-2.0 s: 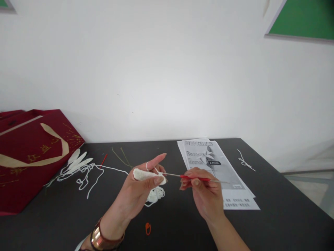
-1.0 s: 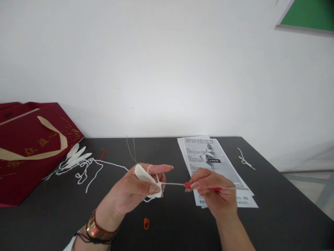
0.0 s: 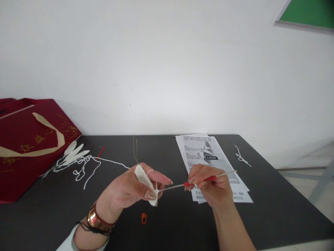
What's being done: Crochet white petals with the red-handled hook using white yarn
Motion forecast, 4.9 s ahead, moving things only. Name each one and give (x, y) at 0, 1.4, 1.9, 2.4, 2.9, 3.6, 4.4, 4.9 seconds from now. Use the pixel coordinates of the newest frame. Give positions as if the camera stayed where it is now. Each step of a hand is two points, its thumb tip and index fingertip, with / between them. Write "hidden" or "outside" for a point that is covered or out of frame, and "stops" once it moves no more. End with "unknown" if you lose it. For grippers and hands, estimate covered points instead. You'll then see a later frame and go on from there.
red-handled crochet hook: (194, 182) (176, 182) (177, 179) (177, 177) (178, 171) (181, 164) (183, 172) (184, 172)
white crochet petal on green wire: (147, 184) (165, 203) (168, 194) (166, 183) (161, 173) (158, 171) (154, 168) (153, 183)
left hand: (153, 198)/(168, 182) (151, 203)/(148, 195) (148, 209)/(141, 199) (138, 187)/(160, 177) (171, 175)/(172, 156) (170, 170)/(162, 145) (163, 170)/(164, 149) (166, 188)/(171, 161)
right hand: (199, 183)/(196, 182) (175, 171)/(175, 180) (177, 170)/(177, 178) (178, 168)/(176, 176) (179, 161)/(176, 166) (185, 160)/(180, 160) (179, 174)/(177, 170) (188, 166)/(184, 171)

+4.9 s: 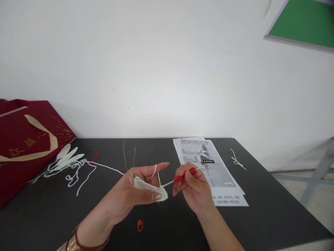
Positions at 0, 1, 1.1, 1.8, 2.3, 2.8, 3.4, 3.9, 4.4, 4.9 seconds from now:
red-handled crochet hook: (182, 177) (191, 186) (188, 188) (168, 185) (179, 190) (195, 179) (176, 167) (174, 180) (177, 177) (176, 171)
white crochet petal on green wire: (150, 188) (150, 185) (150, 185) (150, 171) (149, 170) (151, 181) (154, 174) (156, 210) (159, 204) (162, 189)
right hand: (185, 171)/(182, 176) (190, 185)/(185, 186) (183, 190)/(178, 189) (171, 196)/(163, 190) (178, 191)/(170, 186) (197, 176)/(192, 178) (180, 161)/(175, 163) (175, 169)/(174, 175) (176, 168)/(176, 174) (176, 163)/(175, 168)

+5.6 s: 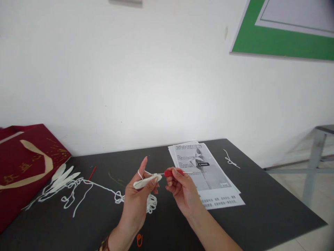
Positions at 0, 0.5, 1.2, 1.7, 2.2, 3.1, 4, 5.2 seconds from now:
red-handled crochet hook: (171, 173) (167, 191) (176, 179) (176, 183) (173, 183) (175, 185) (175, 189) (174, 193)
white crochet petal on green wire: (147, 181) (148, 180) (140, 181) (138, 187) (137, 190) (138, 189) (137, 191) (137, 196)
left hand: (156, 176)/(145, 158) (157, 176)/(146, 159) (149, 184)/(151, 160) (143, 194)/(154, 167) (144, 199)/(154, 169) (150, 193)/(156, 166) (146, 202)/(158, 170) (141, 209)/(162, 179)
right hand: (173, 169)/(169, 170) (167, 189)/(158, 182) (176, 180)/(173, 179) (178, 183)/(175, 183) (176, 180)/(173, 181) (176, 185)/(174, 184) (177, 190)/(174, 189) (176, 197)/(173, 197)

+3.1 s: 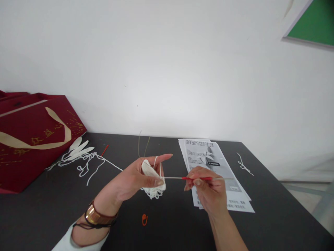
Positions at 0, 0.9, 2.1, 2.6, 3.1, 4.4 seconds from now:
red-handled crochet hook: (193, 178) (193, 183) (193, 187) (193, 183) (193, 186) (195, 186)
white crochet petal on green wire: (153, 174) (151, 176) (152, 181) stops
left hand: (165, 181)/(172, 156) (161, 189)/(173, 160) (156, 194)/(178, 170) (161, 198)/(178, 168) (161, 196)/(177, 168) (158, 200)/(179, 174)
right hand: (195, 179)/(192, 177) (195, 184)/(193, 183) (194, 191)/(192, 190) (195, 183)/(190, 181) (194, 188)/(192, 185) (196, 186)/(193, 185)

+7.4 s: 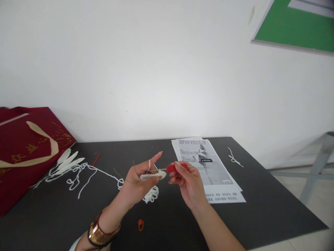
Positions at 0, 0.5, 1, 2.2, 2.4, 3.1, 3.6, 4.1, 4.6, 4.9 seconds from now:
red-handled crochet hook: (174, 168) (175, 169) (171, 176) (178, 175) (184, 176) (187, 188) (169, 187) stops
white crochet petal on green wire: (153, 176) (152, 175) (149, 172) (149, 187) (150, 189) (149, 185) (149, 176) stops
left hand: (164, 177)/(165, 160) (163, 175)/(163, 159) (158, 169)/(157, 149) (160, 193)/(166, 171) (160, 197)/(168, 175) (162, 187)/(167, 171) (158, 174)/(159, 175) (160, 172)/(159, 156) (158, 175)/(160, 155) (142, 189)/(156, 162)
right hand: (176, 163)/(172, 165) (176, 167)/(172, 168) (171, 179)/(168, 173) (181, 168)/(179, 174) (188, 171)/(184, 175) (185, 190)/(179, 188) (169, 192)/(162, 184) (174, 191)/(167, 185) (178, 194)/(171, 188) (177, 197)/(167, 188)

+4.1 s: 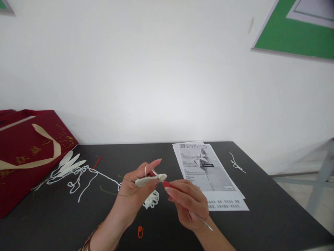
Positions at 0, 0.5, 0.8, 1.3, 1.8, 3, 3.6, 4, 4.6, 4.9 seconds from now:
red-handled crochet hook: (171, 190) (174, 192) (171, 191) (173, 189) (170, 187) (186, 176) (179, 173) (177, 173) (175, 177) (167, 187)
white crochet petal on green wire: (151, 180) (151, 179) (150, 180) (153, 176) (154, 176) (152, 187) (154, 181) (151, 179) stops
left hand: (161, 177)/(160, 161) (159, 181)/(161, 160) (142, 195)/(157, 168) (161, 174)/(157, 149) (161, 172)/(154, 149) (161, 187)/(165, 181) (162, 180)/(161, 157) (162, 176)/(158, 156) (163, 173)/(157, 156) (160, 173)/(157, 156)
right hand: (174, 197)/(168, 191) (179, 200)/(172, 194) (178, 204)/(168, 195) (180, 200)/(170, 192) (172, 199)/(165, 192) (189, 168)/(185, 173) (182, 167)/(177, 170) (179, 167)/(175, 171) (175, 174)/(171, 172) (168, 193)/(161, 184)

